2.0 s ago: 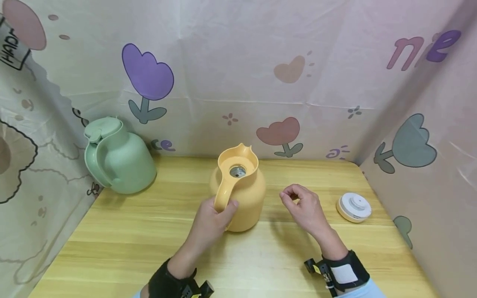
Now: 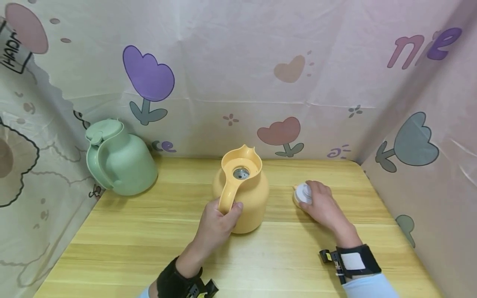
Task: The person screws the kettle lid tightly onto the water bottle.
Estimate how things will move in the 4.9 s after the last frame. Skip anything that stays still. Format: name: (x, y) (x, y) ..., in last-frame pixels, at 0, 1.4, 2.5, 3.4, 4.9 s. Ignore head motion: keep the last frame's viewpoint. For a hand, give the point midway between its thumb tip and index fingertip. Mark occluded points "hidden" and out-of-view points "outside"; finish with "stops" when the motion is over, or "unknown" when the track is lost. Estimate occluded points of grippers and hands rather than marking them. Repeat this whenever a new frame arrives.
yellow and white kettle lid: (307, 196) (293, 164) (242, 153) (236, 163) (236, 164)
right hand: (311, 194) (302, 164) (242, 151) (234, 164) (236, 162)

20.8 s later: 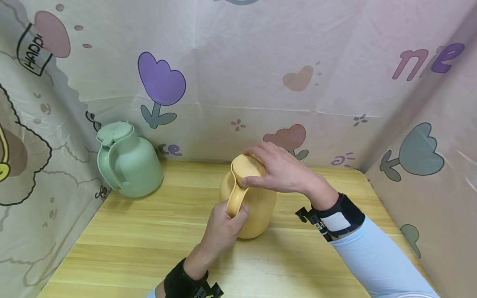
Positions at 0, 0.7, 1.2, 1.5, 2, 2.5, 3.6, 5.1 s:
yellow thermos kettle: (249, 201) (249, 201) (249, 202) (249, 201) (250, 201) (249, 202) (250, 201) (196, 170)
yellow and white kettle lid: (248, 169) (248, 169) (248, 169) (248, 170) (250, 169) (250, 169) (250, 168) (187, 139)
left hand: (247, 217) (248, 217) (248, 218) (248, 217) (249, 218) (248, 218) (246, 215) (187, 173)
right hand: (247, 170) (245, 170) (245, 168) (244, 168) (255, 171) (254, 172) (250, 173) (285, 190)

